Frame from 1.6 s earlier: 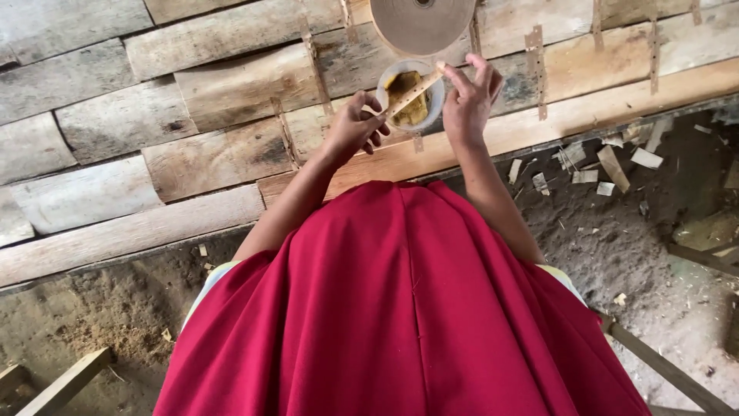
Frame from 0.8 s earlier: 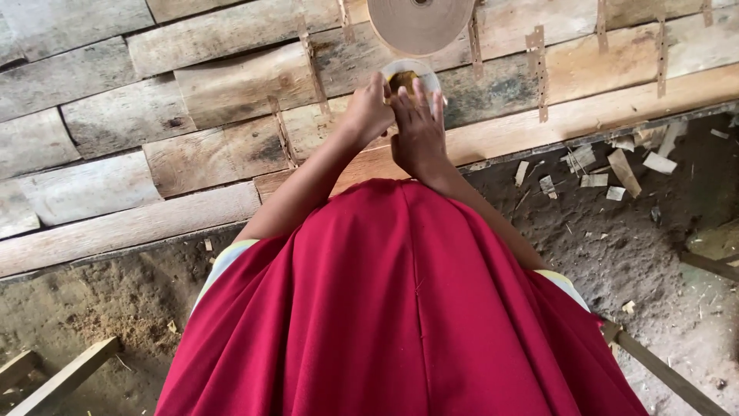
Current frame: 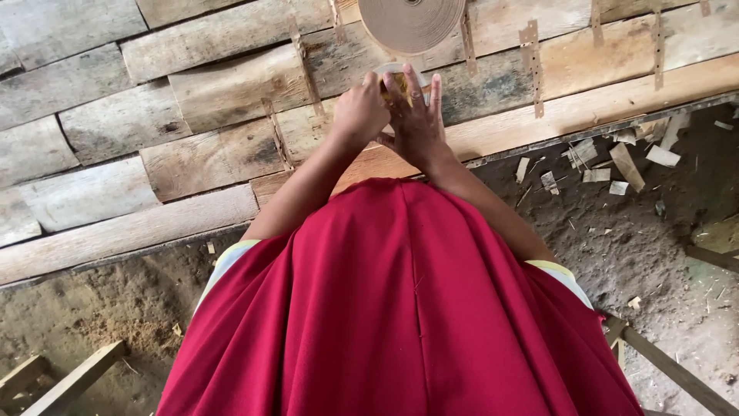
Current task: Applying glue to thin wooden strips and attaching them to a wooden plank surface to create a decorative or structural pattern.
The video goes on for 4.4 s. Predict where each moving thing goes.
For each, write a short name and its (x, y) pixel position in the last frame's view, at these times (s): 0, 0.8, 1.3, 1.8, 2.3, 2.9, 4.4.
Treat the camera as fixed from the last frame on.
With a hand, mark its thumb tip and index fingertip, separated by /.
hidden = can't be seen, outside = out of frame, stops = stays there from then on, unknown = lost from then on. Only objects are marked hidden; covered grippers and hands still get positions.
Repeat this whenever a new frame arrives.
short perforated paper tape strip: hidden (389, 91) (390, 108) (406, 102) (410, 107) (382, 100) (197, 189)
left hand: (371, 110)/(374, 83) (363, 80)/(372, 72) (378, 100)/(360, 72) (389, 149)/(402, 93) (379, 138)/(396, 93) (372, 92)/(374, 83) (192, 192)/(205, 190)
right hand: (370, 135)/(376, 90) (439, 72)/(443, 56) (397, 106)/(402, 114) (417, 103)/(410, 110) (423, 111)/(420, 121) (389, 114)/(391, 118) (205, 207)/(206, 193)

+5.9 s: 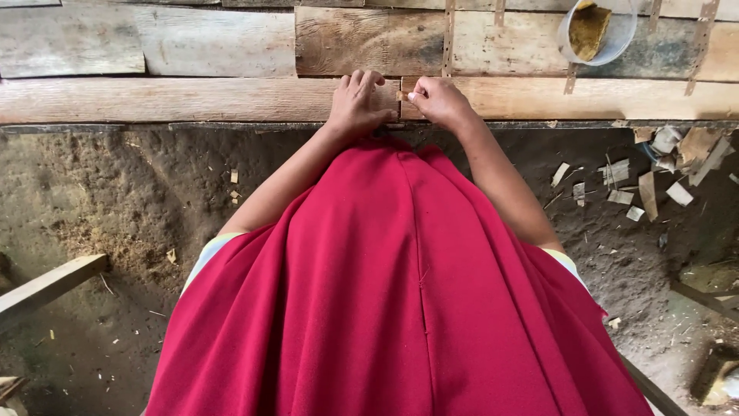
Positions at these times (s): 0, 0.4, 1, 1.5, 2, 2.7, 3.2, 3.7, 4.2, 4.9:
left hand: (391, 115)/(379, 84) (377, 125)/(401, 113) (395, 118)/(405, 93) (400, 126)/(408, 102) (404, 129)/(405, 108) (386, 110)/(387, 91) (400, 109)/(397, 73) (385, 107)/(385, 91) (381, 108)/(379, 97) (373, 112)/(364, 97)
right hand: (411, 94)/(418, 100) (410, 98)/(412, 107) (411, 100)/(416, 107) (412, 106)/(414, 108) (415, 94)/(418, 94) (413, 99)/(422, 91) (415, 74)/(421, 71) (405, 89)/(415, 88) (413, 93)/(428, 89) (375, 56)/(372, 35)

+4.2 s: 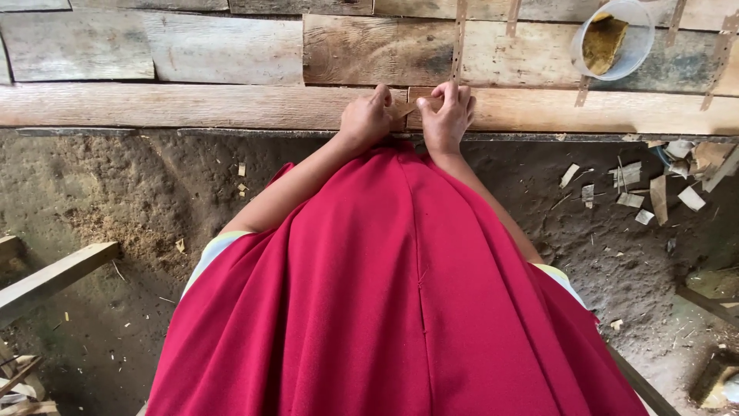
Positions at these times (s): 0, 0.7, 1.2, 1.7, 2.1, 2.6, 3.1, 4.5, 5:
short perforated paper tape strip: (404, 110) hidden hidden hidden hidden (396, 82) (435, 61) hidden hidden
left hand: (388, 115)/(386, 104) (380, 119)/(372, 103) (383, 128)/(375, 110) (371, 115)/(376, 102) (385, 127)/(399, 107) (386, 89)/(383, 51) (414, 88)/(424, 38) outside outside
right hand: (421, 102)/(437, 99) (384, 64)/(382, 42) (385, 60)/(382, 43) (388, 61)/(383, 47) (454, 34)/(448, 24) (429, 50)/(425, 47) (436, 76)/(436, 87) outside outside

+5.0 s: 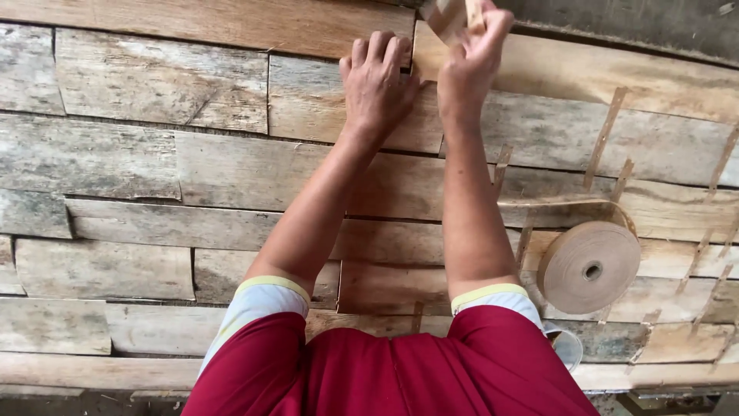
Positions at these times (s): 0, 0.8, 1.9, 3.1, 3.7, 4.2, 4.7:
long perforated paper tape strip: (560, 202) (560, 202) (560, 202) hidden hidden (548, 180) (588, 255)
roll of brown paper tape: (590, 268) (590, 268) (590, 268) (590, 268) (575, 224) (574, 248) (614, 299)
left hand: (415, 71)/(404, 48) (420, 74)/(404, 31) (415, 70)/(412, 18) (499, 348)/(519, 340) (552, 377)/(570, 372) (551, 314)/(574, 302) (584, 335)/(605, 306)
right hand: (464, 41)/(476, 29) (422, 28)/(428, 49) (431, 45)/(447, 50) (605, 306)/(614, 302) (633, 251)/(630, 250) (639, 256)/(636, 254) (699, 324)/(713, 329)

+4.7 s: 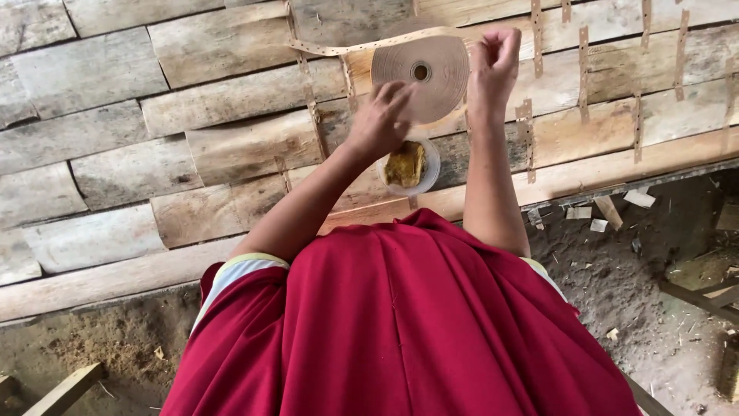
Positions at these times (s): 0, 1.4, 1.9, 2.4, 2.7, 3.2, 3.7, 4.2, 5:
long perforated paper tape strip: (381, 43) (383, 114) (299, 125) (276, 147) (229, 172) (218, 173) (251, 159) (258, 169) (271, 170)
roll of brown paper tape: (420, 74) (417, 94) (419, 88) (419, 85) (415, 86) (419, 82) (421, 79) (421, 80) (422, 72)
left hand: (415, 125)/(415, 85) (372, 161)/(356, 99) (245, 131)/(230, 125) (243, 117)/(251, 101) (367, 163)/(349, 95) (289, 158)/(294, 104) (412, 137)/(404, 140) (398, 143)/(402, 120) (430, 163)/(435, 127)
right hand: (475, 49)/(482, 44) (398, 105)/(399, 94) (461, 89)/(460, 82) (451, 101)/(459, 103) (409, 116)/(416, 117) (429, 134)/(436, 124) (423, 129)/(422, 134) (525, 95)/(540, 60) (460, 155)/(462, 125)

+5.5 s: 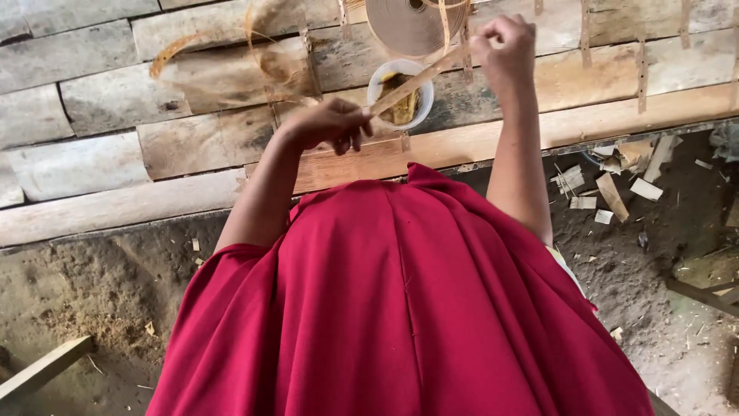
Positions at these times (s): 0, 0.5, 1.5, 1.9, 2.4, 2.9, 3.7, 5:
long perforated paper tape strip: (254, 75) (242, 100) (191, 70) (166, 30) (178, 17) (213, 44) (196, 25) (199, 27)
left hand: (376, 116)/(372, 136) (374, 111)/(377, 123) (291, 74)/(315, 88) (216, 15)/(238, 11) outside outside outside outside
right hand: (475, 41)/(479, 46) (393, 135)/(377, 96) (322, 27)/(320, 73) outside outside outside outside outside

